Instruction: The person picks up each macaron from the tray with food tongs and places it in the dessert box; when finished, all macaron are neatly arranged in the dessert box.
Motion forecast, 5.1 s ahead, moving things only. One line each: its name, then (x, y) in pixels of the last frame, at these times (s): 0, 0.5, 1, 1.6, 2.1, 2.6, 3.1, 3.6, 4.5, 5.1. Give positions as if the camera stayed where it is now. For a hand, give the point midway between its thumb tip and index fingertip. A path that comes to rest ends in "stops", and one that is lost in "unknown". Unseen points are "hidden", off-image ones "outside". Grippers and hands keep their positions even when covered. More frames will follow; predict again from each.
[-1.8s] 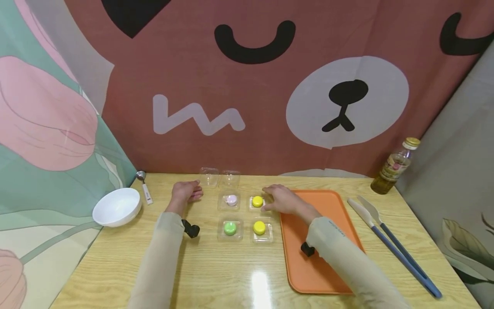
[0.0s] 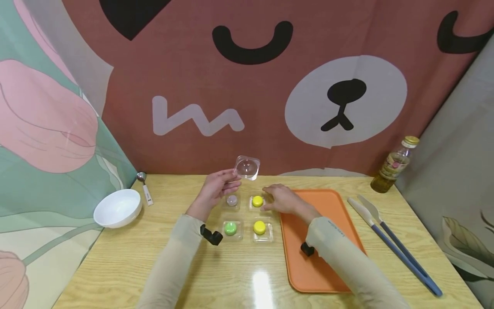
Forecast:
clear plastic dessert box lid: (247, 167) (250, 168) (260, 172) (261, 174) (261, 181) (262, 190) (258, 198) stops
left hand: (238, 172) (242, 172) (251, 177) (257, 175) (257, 177) (257, 192) (254, 197) (254, 198) (253, 200) (248, 186)
right hand: (263, 199) (263, 183) (266, 174) (269, 174) (269, 180) (270, 190) (266, 197) (266, 198) (265, 199) (274, 198)

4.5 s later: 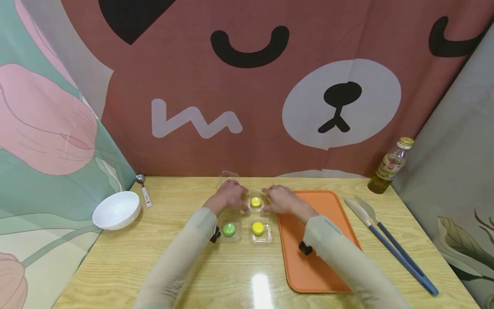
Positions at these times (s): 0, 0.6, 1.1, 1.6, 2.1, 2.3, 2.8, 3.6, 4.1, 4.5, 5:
clear plastic dessert box lid: (228, 178) (228, 178) (228, 178) (228, 178) (230, 179) (230, 179) (228, 178) (238, 168) (250, 172) (266, 172) (268, 181)
left hand: (251, 201) (246, 187) (216, 177) (218, 183) (219, 185) (221, 185) (218, 182) (230, 172) (241, 176) (256, 179) (263, 182)
right hand: (263, 200) (272, 199) (271, 219) (268, 230) (268, 232) (268, 232) (268, 232) (269, 231) (269, 222) (271, 185) (276, 180)

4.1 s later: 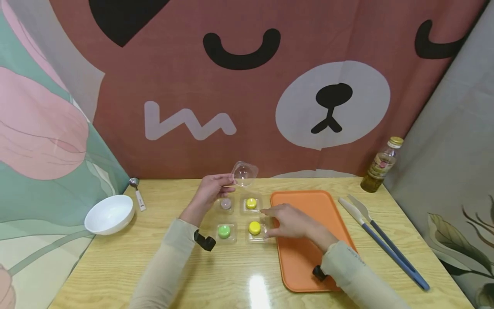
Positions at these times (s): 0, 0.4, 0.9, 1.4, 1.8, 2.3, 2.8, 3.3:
clear plastic dessert box lid: (244, 173) (259, 173) (262, 182) (261, 186) (260, 197) (260, 209) (255, 225) (256, 228)
left hand: (236, 177) (251, 180) (257, 183) (258, 186) (259, 193) (257, 206) (254, 221) (253, 227)
right hand: (264, 222) (266, 185) (271, 181) (270, 185) (271, 197) (270, 208) (267, 222) (267, 228)

